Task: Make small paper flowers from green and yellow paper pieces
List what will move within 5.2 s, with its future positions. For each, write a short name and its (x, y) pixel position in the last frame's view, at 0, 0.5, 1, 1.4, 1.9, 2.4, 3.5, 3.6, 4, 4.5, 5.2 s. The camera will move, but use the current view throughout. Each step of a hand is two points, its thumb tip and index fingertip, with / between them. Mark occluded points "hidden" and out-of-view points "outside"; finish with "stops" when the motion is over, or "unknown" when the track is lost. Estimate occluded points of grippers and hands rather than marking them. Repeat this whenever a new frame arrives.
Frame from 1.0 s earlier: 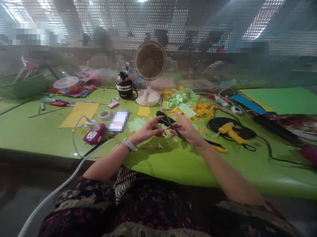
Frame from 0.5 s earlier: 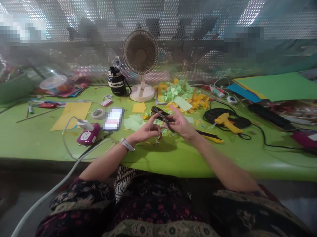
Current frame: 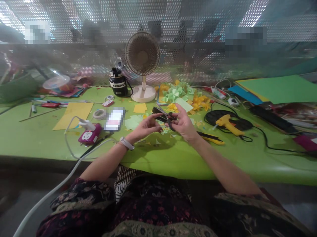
black-handled scissors: (167, 117) (169, 116) (167, 120) (167, 126) stops
light green paper strip: (161, 128) (162, 124) (158, 121) (150, 113) (148, 112) (150, 114) stops
left hand: (161, 129)/(163, 115) (159, 118)/(160, 120) (157, 118)/(155, 121) (147, 108)/(147, 111) (146, 107)/(145, 110) (148, 108)/(147, 113) stops
right hand: (166, 124)/(176, 102) (168, 121)/(183, 100) (165, 122)/(172, 106) (165, 129)/(164, 125) (163, 131)/(162, 126) (162, 132)/(162, 126) stops

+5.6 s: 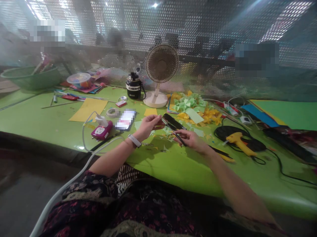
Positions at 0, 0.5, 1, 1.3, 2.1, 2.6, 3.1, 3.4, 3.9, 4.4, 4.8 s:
black-handled scissors: (176, 135) (176, 135) (177, 135) (176, 135) (182, 135) (195, 128) (198, 130) (201, 132) stops
light green paper strip: (163, 120) (163, 120) (164, 120) (163, 120) (161, 118) (166, 123) (171, 127) (173, 131) (173, 132) (173, 133) (170, 136)
left hand: (163, 115)/(161, 120) (163, 115)/(160, 119) (163, 115)/(161, 119) (163, 115)/(161, 119) (160, 114)/(158, 117) (167, 120)/(164, 124) (171, 126)/(170, 128) (172, 129)/(172, 131) (173, 133)/(171, 134) (172, 136)/(170, 136) (171, 136)/(169, 136)
right hand: (173, 140)/(171, 135) (173, 140)/(171, 135) (172, 140)/(170, 136) (172, 140)/(171, 136) (178, 140)/(177, 133) (195, 131)/(196, 128) (181, 127)/(179, 130) (173, 134)/(174, 136) (172, 134)/(174, 137) (174, 134)/(174, 137) (182, 137)/(183, 140)

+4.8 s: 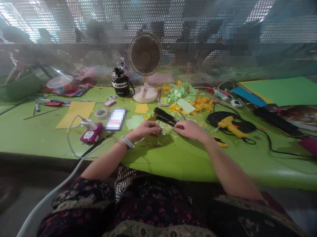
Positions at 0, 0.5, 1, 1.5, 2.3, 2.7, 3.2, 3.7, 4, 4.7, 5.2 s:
light green paper strip: (162, 130) (165, 125) (165, 134) (162, 140) hidden hidden hidden hidden hidden (167, 127) (164, 125)
small yellow paper flower: hidden hidden (151, 117) (151, 117) (164, 123) (162, 123) (162, 121) (155, 117) (153, 120) stops
left hand: (163, 130)/(161, 130) (163, 126)/(163, 126) (147, 115)/(147, 116) (146, 118)/(147, 119) (157, 126)/(158, 125) (159, 124)/(159, 124) (160, 125)/(159, 123) (151, 121)/(152, 120) (148, 121)/(151, 121) (167, 131)/(165, 127) (163, 126)/(161, 129)
right hand: (175, 129)/(176, 132) (164, 129)/(165, 130) (163, 135)/(165, 137) (161, 141)/(164, 143) (164, 126)/(165, 122) (166, 125)/(166, 127) (168, 122)/(168, 124) (170, 130)/(170, 130) (171, 133)/(169, 133) (168, 128)/(167, 127) (165, 129)/(165, 127)

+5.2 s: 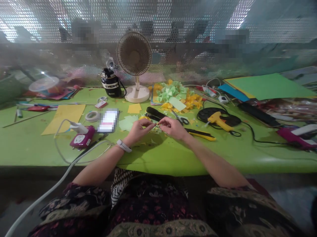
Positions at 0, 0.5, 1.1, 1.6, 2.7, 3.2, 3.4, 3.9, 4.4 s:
light green paper strip: (157, 124) (156, 126) (156, 125) (157, 124) (147, 114) (144, 114) (147, 113) (157, 128) (161, 133)
blue pen-like tool: hidden hidden hidden hidden (176, 131) (174, 130) (173, 127) (173, 119) (170, 127)
left hand: (156, 125)/(154, 128) (156, 123)/(154, 125) (156, 124)/(154, 125) (157, 125)/(156, 127) (146, 113)/(145, 115) (145, 112)/(144, 113) (147, 113)/(146, 115) (155, 126)/(155, 128) (156, 133)/(156, 135)
right hand: (158, 128)/(158, 126) (154, 131)/(155, 131) (155, 128)/(157, 129) (157, 124)/(160, 125) (190, 112)/(190, 114) (175, 132)/(174, 129) (176, 132)/(173, 128) (173, 122)/(170, 122) (165, 135)/(163, 135)

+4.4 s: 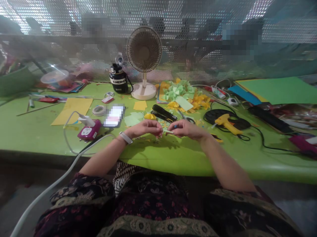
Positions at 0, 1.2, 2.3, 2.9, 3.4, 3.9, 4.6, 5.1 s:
light green paper strip: (167, 131) (162, 118) (167, 122) (165, 116) (160, 113) (161, 116) (163, 117) (160, 117)
blue pen-like tool: (176, 126) (172, 123) (177, 119) (176, 115) (171, 122) (171, 123) stops
left hand: (161, 130)/(161, 132) (163, 122)/(161, 121) (165, 128)/(164, 126) (163, 122)/(162, 123) (160, 120)/(160, 120) (161, 123)/(162, 123) (162, 122)/(162, 122) (161, 120)/(160, 122)
right hand: (171, 134)/(168, 133) (165, 123)/(162, 121) (167, 116)/(170, 120) (169, 114)/(171, 116) (164, 120)/(166, 126) (164, 122)/(167, 129) (164, 123)/(167, 129) (165, 123)/(164, 127)

